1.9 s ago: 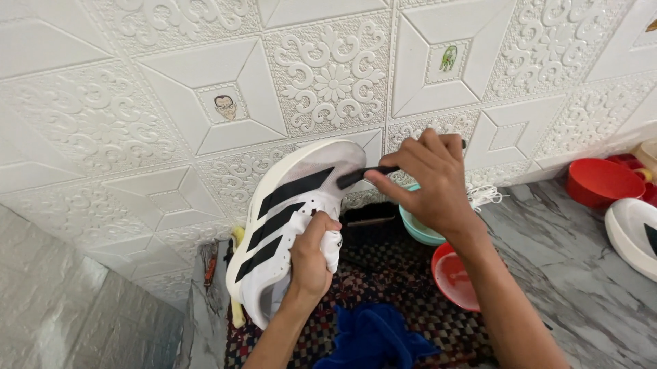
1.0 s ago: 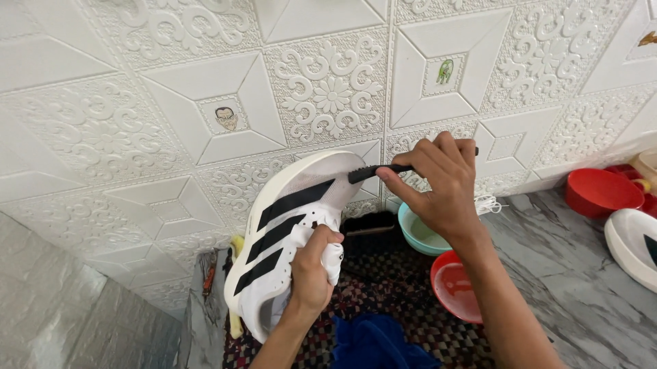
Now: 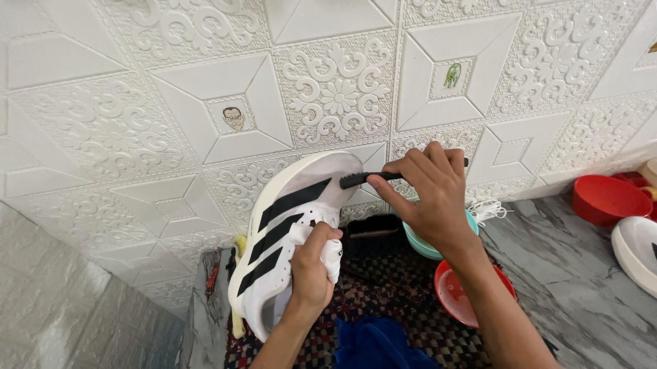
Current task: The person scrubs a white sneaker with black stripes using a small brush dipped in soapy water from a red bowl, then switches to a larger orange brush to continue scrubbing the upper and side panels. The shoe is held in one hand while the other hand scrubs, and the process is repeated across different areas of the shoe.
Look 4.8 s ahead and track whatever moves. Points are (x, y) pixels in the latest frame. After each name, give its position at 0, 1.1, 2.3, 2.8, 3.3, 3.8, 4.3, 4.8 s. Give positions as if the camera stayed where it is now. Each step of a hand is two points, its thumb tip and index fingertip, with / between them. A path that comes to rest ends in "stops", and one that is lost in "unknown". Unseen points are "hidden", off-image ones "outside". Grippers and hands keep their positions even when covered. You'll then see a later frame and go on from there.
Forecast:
white sneaker with black stripes: (288, 238) (275, 234) (289, 239) (291, 244) (291, 242) (283, 237) (290, 235) (283, 234)
small black brush: (390, 174) (406, 174) (480, 228) (476, 256) (399, 182) (388, 170) (376, 186) (364, 194)
left hand: (334, 230)/(327, 245) (320, 224)/(320, 233) (342, 231)/(321, 254) (345, 234)/(322, 255) (341, 233)/(323, 254) (325, 228)/(311, 242) (324, 229)/(318, 243) (316, 227)/(308, 246)
right hand: (368, 177)/(386, 177) (381, 176)/(415, 196) (488, 238)/(484, 223) (498, 274)/(485, 253) (395, 184)/(396, 189) (387, 173)/(386, 174) (372, 187)/(371, 190) (356, 197)/(360, 197)

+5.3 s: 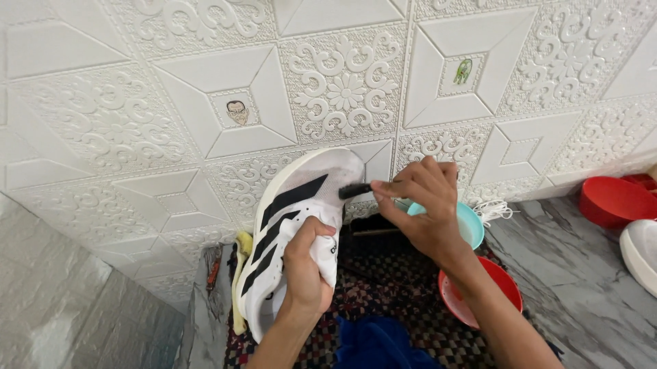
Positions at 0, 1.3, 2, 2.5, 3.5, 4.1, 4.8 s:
white sneaker with black stripes: (294, 235) (282, 237) (287, 239) (287, 238) (290, 244) (293, 249) (286, 241)
small black brush: (380, 186) (356, 208) (378, 186) (415, 165) (474, 225) (489, 259) (391, 173)
left hand: (328, 229)/(320, 243) (325, 223)/(313, 241) (338, 229)/(312, 248) (332, 225)/(309, 244) (342, 232)/(319, 253) (359, 240)/(340, 260) (344, 235)/(323, 250)
right hand: (372, 189)/(379, 192) (346, 216)/(350, 214) (374, 190)/(376, 192) (407, 170)/(410, 159) (477, 225)/(473, 219) (506, 280)/(502, 256) (387, 181)/(392, 174)

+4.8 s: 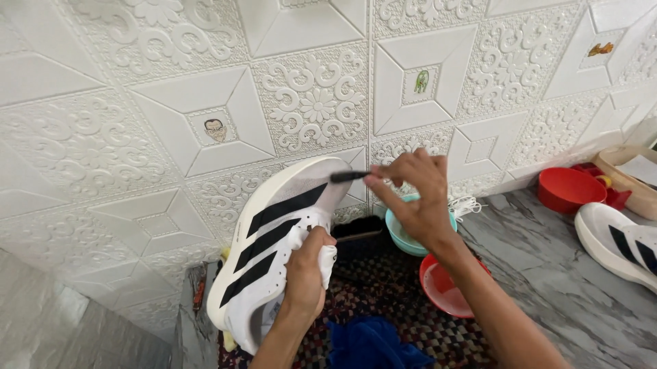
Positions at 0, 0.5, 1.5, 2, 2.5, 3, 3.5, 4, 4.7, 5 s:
white sneaker with black stripes: (274, 246) (277, 244) (233, 235) (181, 234) (167, 238) (162, 242) (158, 241) (160, 245) (162, 241) (174, 241)
small black brush: (370, 174) (366, 177) (357, 188) (323, 256) (321, 260) (321, 255) (321, 251) (308, 248) hidden hidden
left hand: (330, 237)/(311, 252) (331, 234)/(313, 248) (289, 214)/(277, 240) (240, 210)/(220, 233) (222, 212)/(214, 230) (219, 214)/(210, 233) (215, 210)/(207, 232) (217, 215)/(204, 233) (221, 213)/(210, 232) (243, 214)/(241, 229)
right hand: (367, 182)/(371, 176) (361, 183)/(365, 180) (365, 191)/(361, 188) (338, 251)/(339, 246) (324, 272)/(332, 267) (293, 269)/(308, 271) (323, 258)/(337, 248) (303, 270)/(318, 266) (272, 287)/(285, 286) (250, 306)/(268, 317)

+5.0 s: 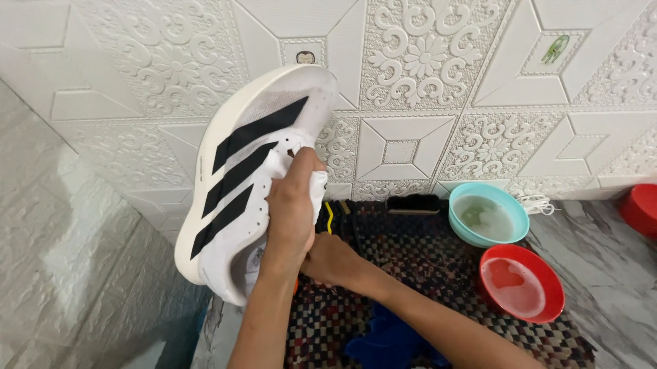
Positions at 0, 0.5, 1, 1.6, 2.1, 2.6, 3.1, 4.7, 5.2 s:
white sneaker with black stripes: (248, 178) (272, 183) (286, 192) (338, 202) (333, 199) (345, 206) (369, 222) hidden hidden
orange brush: (296, 285) (347, 262) (399, 238) (536, 214) (597, 265) (598, 294) (624, 273) outside (651, 298)
left hand: (320, 163)/(316, 179) (350, 171)/(348, 188) (371, 171)/(340, 189) (413, 210)/(427, 203) (408, 211)/(423, 204) (426, 206)/(400, 232) (433, 218)/(415, 242) unknown
right hand: (292, 257)/(308, 272) (306, 252)/(324, 263) (392, 252)/(404, 251) (529, 216)/(529, 215) (585, 276)/(576, 267) (579, 304)/(580, 290) (588, 283)/(576, 267) (449, 256)/(488, 248) (453, 249)/(482, 242)

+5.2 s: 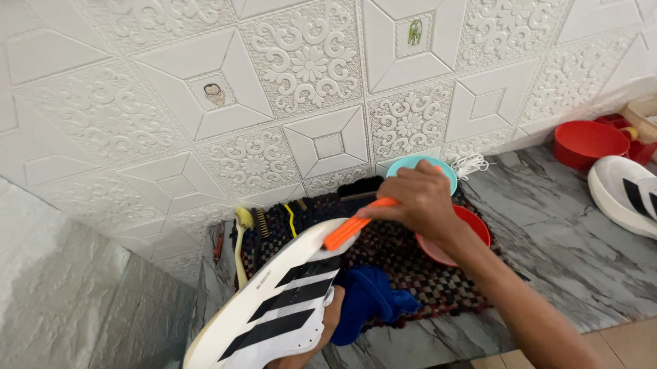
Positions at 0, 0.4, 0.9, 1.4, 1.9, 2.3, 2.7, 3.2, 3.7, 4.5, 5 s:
white sneaker with black stripes: hidden hidden (258, 291) (247, 278) (269, 250) (269, 260) (271, 261) (268, 262) (282, 268) (269, 272) (281, 265)
orange brush: (361, 219) (377, 198) (353, 239) (368, 219) (381, 206) (376, 214) (375, 211) (382, 192) (345, 207) (326, 236) (358, 216)
right hand: (354, 222)/(382, 212) (377, 196)/(409, 196) (361, 246)/(378, 248) (375, 226)/(389, 240) (378, 220)/(384, 219) (375, 230)/(375, 217) (377, 229)/(376, 202) (392, 205)/(380, 186) (367, 223)/(357, 195) (354, 248)/(326, 235) (372, 240)/(354, 229)

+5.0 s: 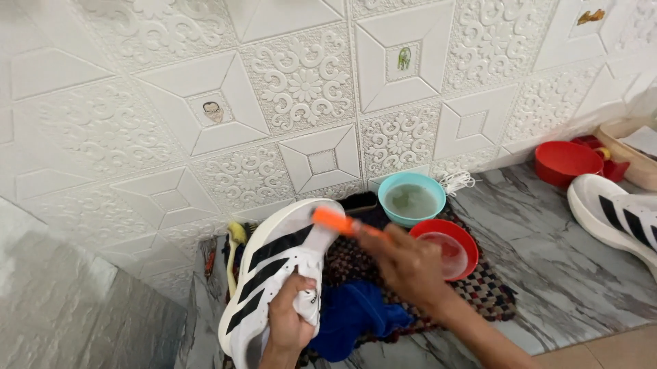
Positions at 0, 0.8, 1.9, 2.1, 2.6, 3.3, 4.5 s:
white sneaker with black stripes: (277, 277) (261, 277) (290, 272) (287, 275) (305, 279) (275, 268) (270, 237)
orange brush: (353, 228) (425, 198) (378, 257) (353, 260) (376, 266) (347, 250) (378, 186)
left hand: (312, 279)/(308, 275) (304, 281)/(303, 285) (331, 277)/(326, 263) (328, 275)/(324, 267) (336, 323)/(345, 309) (308, 265)/(297, 274) (301, 238)/(299, 230)
right hand: (367, 250)/(350, 239) (434, 203)/(431, 199) (402, 267)/(395, 246) (370, 265)/(363, 248) (374, 264)/(369, 259) (354, 267)/(352, 255) (380, 213)/(380, 188)

